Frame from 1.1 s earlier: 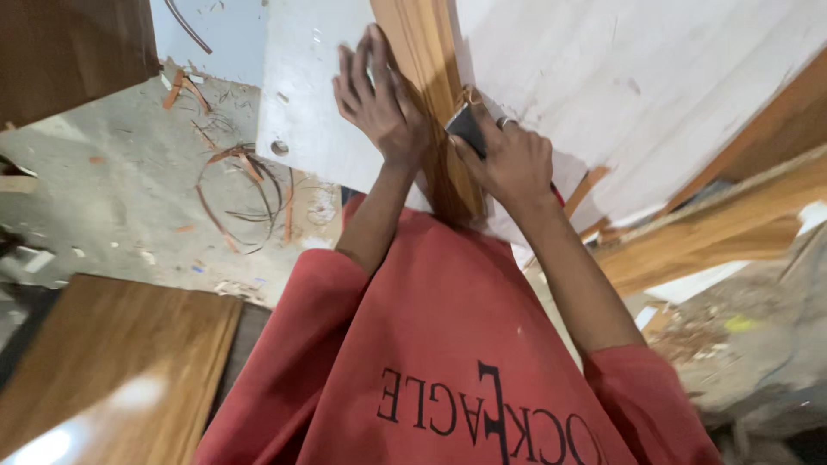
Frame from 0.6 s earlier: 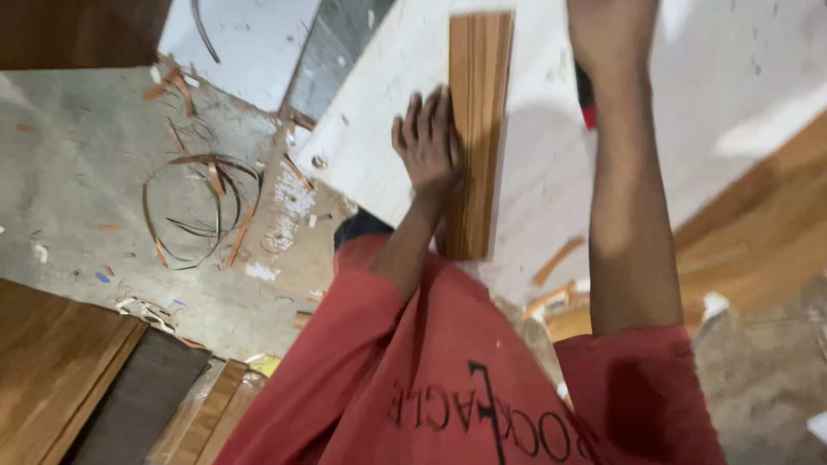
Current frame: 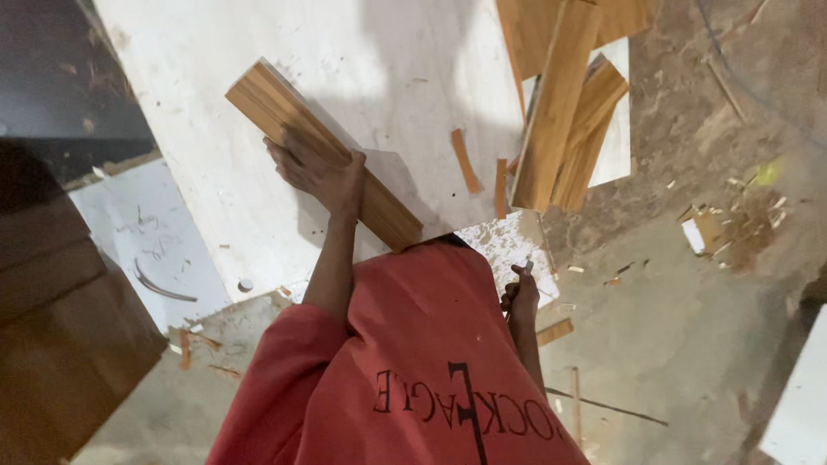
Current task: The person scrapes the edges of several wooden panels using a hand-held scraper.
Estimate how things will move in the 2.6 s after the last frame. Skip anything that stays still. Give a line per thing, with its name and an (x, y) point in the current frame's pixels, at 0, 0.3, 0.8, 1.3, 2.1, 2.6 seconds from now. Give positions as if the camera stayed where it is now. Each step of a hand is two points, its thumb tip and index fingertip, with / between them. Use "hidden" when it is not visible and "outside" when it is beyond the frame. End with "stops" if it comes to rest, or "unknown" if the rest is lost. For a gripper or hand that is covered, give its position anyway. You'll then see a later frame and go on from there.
hand scraper with red and black handle: (514, 294) (502, 263) (512, 238) (521, 215) (511, 258) hidden
long narrow wood-grain panel: (326, 155) (441, 138) (474, 103) (502, 156) (426, 136) (244, 181)
long narrow wood-grain panel: (557, 103) (557, 103) (557, 103) (557, 103) (520, 168) (131, 357)
shorter wood-grain panel with raw edge: (588, 132) (588, 132) (588, 132) (588, 132) (483, 147) (324, 188)
left hand: (361, 157)/(280, 132) (475, 137)/(444, 67) (492, 126)/(460, 47) (499, 182)/(483, 117) (441, 161)/(457, 161) (290, 222)/(308, 174)
right hand: (525, 269)/(512, 268) (512, 238)/(504, 228) (527, 232)/(524, 232) (512, 202)/(519, 200) (507, 214)/(502, 186) (379, 269)/(350, 208)

